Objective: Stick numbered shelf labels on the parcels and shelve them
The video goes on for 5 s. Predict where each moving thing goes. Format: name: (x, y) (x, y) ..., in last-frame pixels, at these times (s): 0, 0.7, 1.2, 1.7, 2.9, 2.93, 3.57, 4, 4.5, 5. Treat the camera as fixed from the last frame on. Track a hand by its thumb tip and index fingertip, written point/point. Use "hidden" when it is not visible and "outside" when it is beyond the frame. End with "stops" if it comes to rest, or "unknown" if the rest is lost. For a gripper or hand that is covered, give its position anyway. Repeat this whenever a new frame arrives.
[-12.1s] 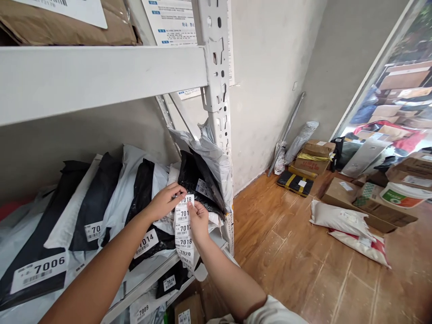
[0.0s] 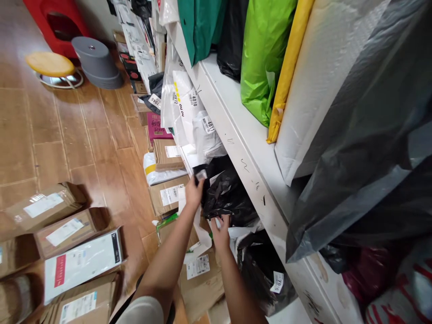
strip of numbered labels: (198, 229) (177, 269) hidden hidden hidden hidden hidden outside outside outside
left hand: (204, 181)/(201, 176) (171, 270)/(169, 264) unknown
right hand: (215, 216)/(219, 208) outside unknown

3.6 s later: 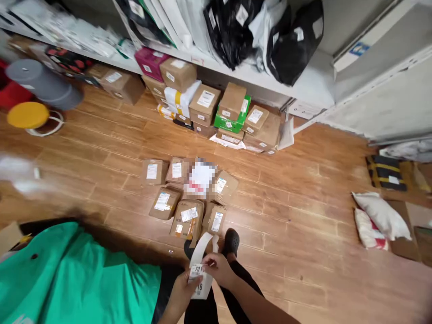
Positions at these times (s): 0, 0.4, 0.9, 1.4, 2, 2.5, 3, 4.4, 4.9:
strip of numbered labels: (200, 274) (208, 218) (210, 215) (214, 214) (209, 215) (203, 220) (202, 225) (204, 226) (195, 227)
number sticker 7017: (198, 269) (217, 204) (228, 195) (229, 194) (230, 197) (223, 203) (222, 202) hidden hidden
number sticker 7018: hidden hidden (218, 202) (223, 199) (211, 200) (205, 206) (206, 210) (209, 212) (196, 208)
number sticker 7020: hidden (211, 214) (215, 207) (221, 203) (210, 205) (204, 212) (204, 216) (207, 217) (196, 214)
number sticker 7021: hidden (208, 218) (213, 211) (218, 207) (209, 209) (203, 217) (203, 221) (205, 221) (196, 219)
left hand: (203, 275)/(202, 276) (217, 209)/(215, 210) (218, 204)/(219, 204) (224, 201)/(224, 201) (212, 202)/(211, 204) (207, 209)/(206, 210) (207, 212)/(205, 215) (209, 212)/(207, 214) (198, 215)/(197, 216)
right hand: (202, 267)/(201, 267) (219, 203)/(218, 204) (231, 194)/(230, 195) (231, 192)/(230, 193) (233, 196)/(231, 196) (225, 205)/(225, 206) (225, 204)/(226, 201) (211, 212)/(211, 212) (198, 206)/(199, 205)

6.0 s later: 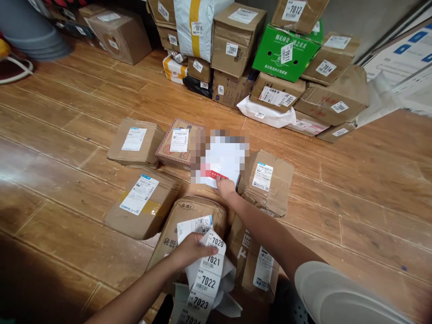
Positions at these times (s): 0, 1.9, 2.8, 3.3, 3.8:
strip of numbered labels: (206, 281) hidden (187, 231) (196, 231) (191, 232)
number sticker 7020: (215, 243) (186, 164) hidden hidden hidden
number sticker 7021: (211, 262) hidden (173, 195) (181, 193) (177, 193)
right hand: (215, 190)/(218, 181) (180, 164)/(180, 165) (172, 202)/(174, 198) (183, 196)/(184, 197) (180, 200)/(185, 200)

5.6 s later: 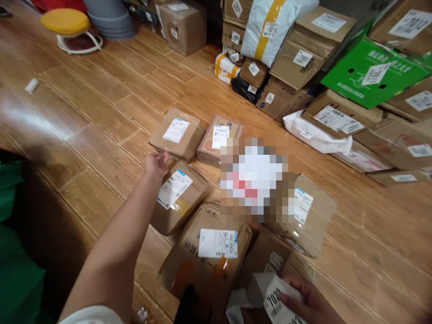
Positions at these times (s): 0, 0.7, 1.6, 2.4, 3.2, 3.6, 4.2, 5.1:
strip of numbered labels: (278, 302) outside outside outside outside outside (299, 311) outside
small cardboard box with white Chinese characters: (277, 264) (277, 264) hidden (289, 266) (289, 292) (287, 306) (284, 275) (287, 278)
left hand: (163, 153)/(161, 150) outside outside outside outside outside (311, 293)/(294, 278) outside

